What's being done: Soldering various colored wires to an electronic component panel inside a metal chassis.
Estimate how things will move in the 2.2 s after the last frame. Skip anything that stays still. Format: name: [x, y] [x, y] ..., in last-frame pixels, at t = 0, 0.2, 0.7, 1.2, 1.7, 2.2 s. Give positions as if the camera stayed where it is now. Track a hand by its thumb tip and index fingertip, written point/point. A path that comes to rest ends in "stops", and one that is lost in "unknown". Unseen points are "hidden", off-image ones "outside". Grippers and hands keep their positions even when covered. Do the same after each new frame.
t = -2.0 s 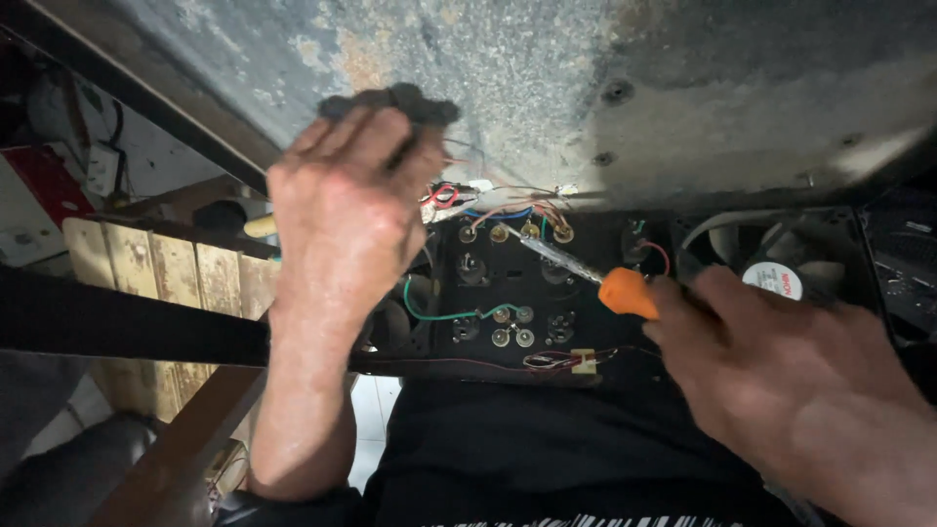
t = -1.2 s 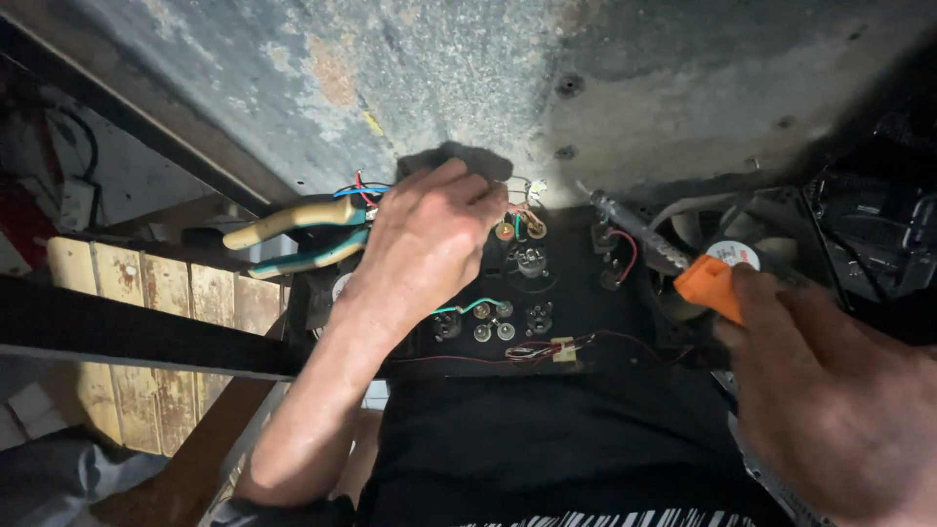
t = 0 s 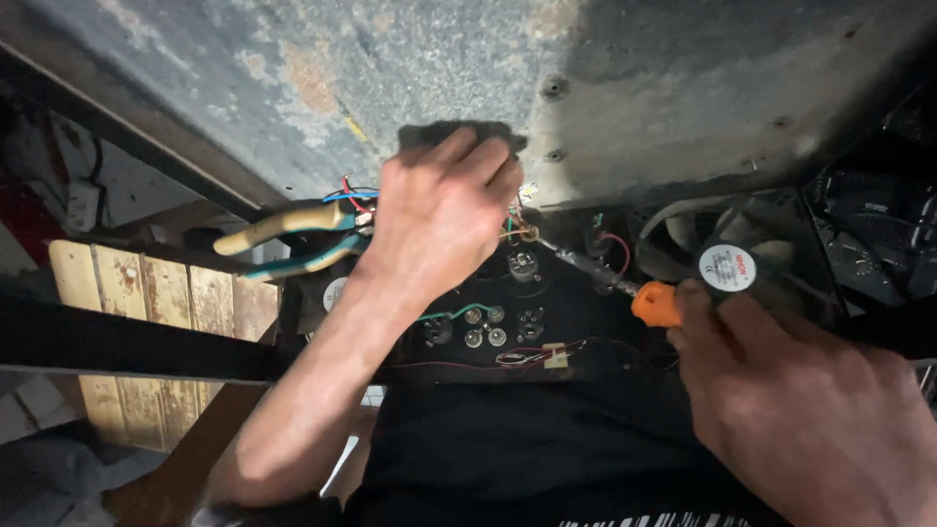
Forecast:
orange-handled soldering iron: [649, 300] [633, 295] [633, 290] [640, 299] [619, 294] [615, 293]
pale pink wire: [517, 212] [511, 201] [496, 192] hidden hidden hidden
left hand: [482, 175]/[485, 189] [474, 173]/[484, 176] [460, 255]/[489, 225] [542, 182]/[531, 214] [549, 160]/[545, 170] [615, 159]/[613, 173]
right hand: [705, 330]/[695, 291] [701, 324]/[681, 290] [697, 315]/[682, 284] [697, 320]/[693, 290] [666, 312]/[666, 293] [659, 303]/[663, 299]

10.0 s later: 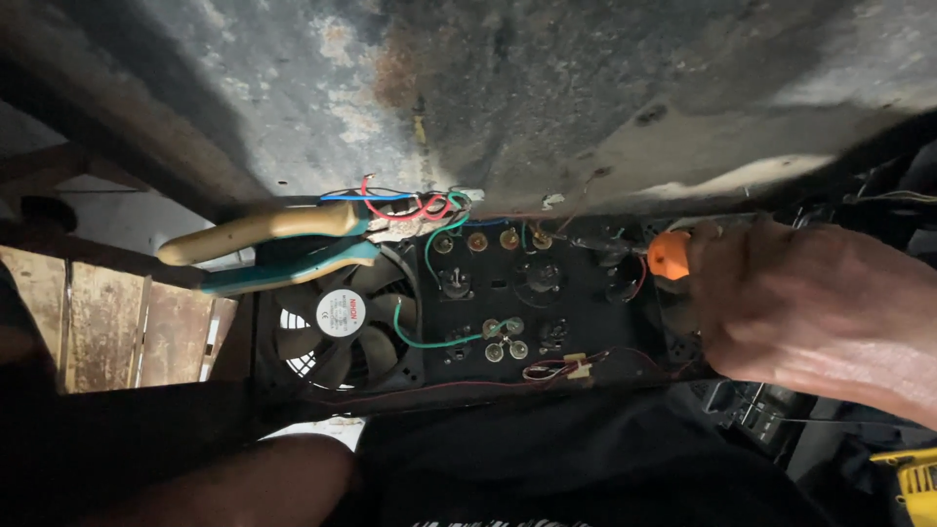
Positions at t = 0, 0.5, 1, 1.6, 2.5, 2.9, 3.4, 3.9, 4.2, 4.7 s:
orange-handled soldering iron: [663, 255] [668, 257] [665, 271] [661, 297] [663, 304] [660, 301] [688, 318] [666, 302] [659, 297] [654, 296]
pale pink wire: [534, 218] [534, 218] [534, 218] hidden hidden hidden hidden hidden [539, 218] [520, 236]
right hand: [709, 255]/[742, 246] [714, 261]/[765, 267] [754, 269]/[767, 328] [717, 294]/[712, 289] [716, 291]/[730, 300] [702, 304]/[714, 295] [739, 325]/[745, 302] [734, 310]/[723, 303] [725, 316]/[716, 298] [730, 331]/[704, 306]

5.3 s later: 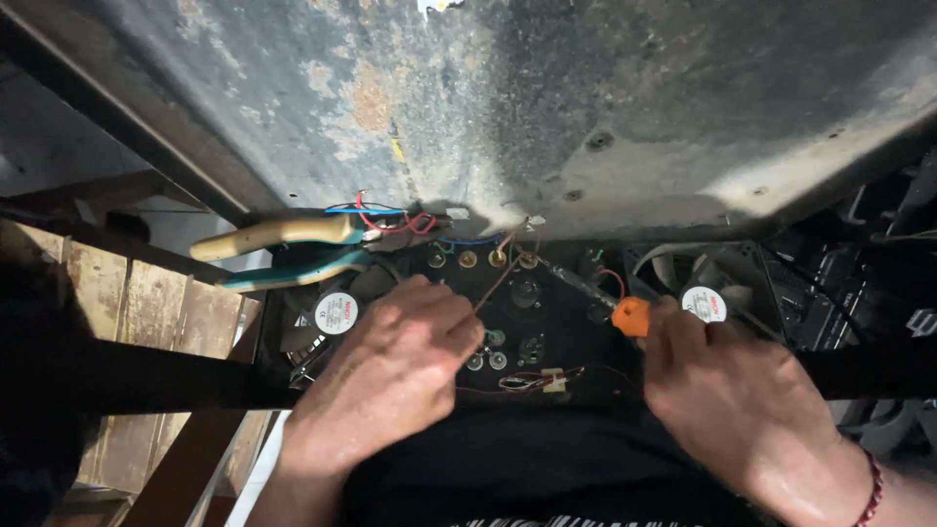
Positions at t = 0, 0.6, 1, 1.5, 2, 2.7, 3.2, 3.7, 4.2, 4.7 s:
orange-handled soldering iron: [628, 315] [641, 320] [708, 325] [674, 314] [672, 326] [676, 323] [668, 316] [667, 317] [651, 323] [612, 318]
pale pink wire: [498, 281] [477, 259] [528, 238] [513, 220] [544, 220] [545, 226] [523, 236] [515, 241] [496, 261] [467, 256]
left hand: [438, 358]/[466, 347] [410, 297]/[432, 277] [481, 282]/[501, 264] [496, 268]/[513, 257] [546, 264]/[565, 234] [549, 240]/[538, 271] [502, 220]/[512, 252] [484, 216]/[501, 223] [441, 302]/[468, 268] [415, 280]/[432, 268]
right hand: [694, 332]/[681, 335] [714, 376]/[689, 325] [719, 358]/[743, 316] [683, 348]/[706, 308] [677, 363]/[702, 326] [681, 357]/[702, 319] [675, 353]/[694, 310] [675, 351]/[692, 312] [693, 366]/[690, 304] [655, 373]/[653, 296]

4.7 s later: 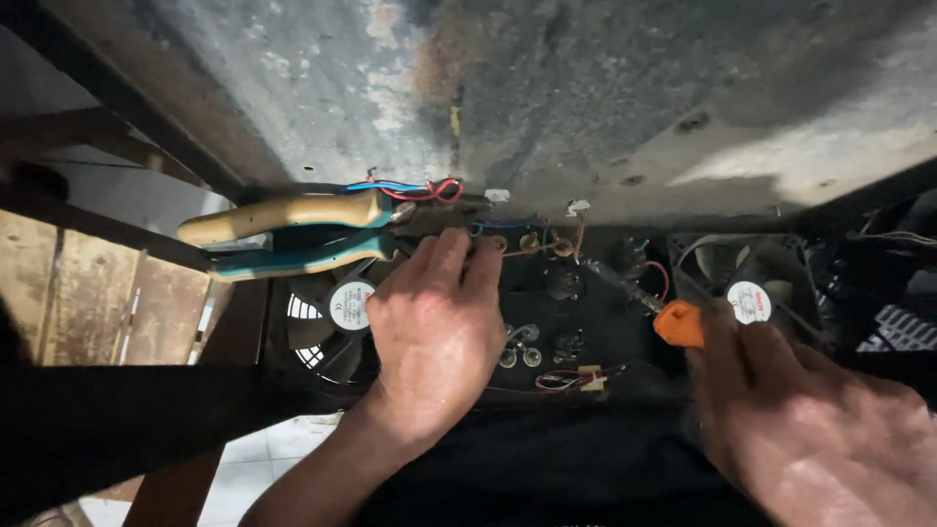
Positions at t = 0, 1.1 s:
orange-handled soldering iron: [675, 322] [630, 316]
right hand: [723, 384]/[726, 301] [660, 299]/[688, 329]

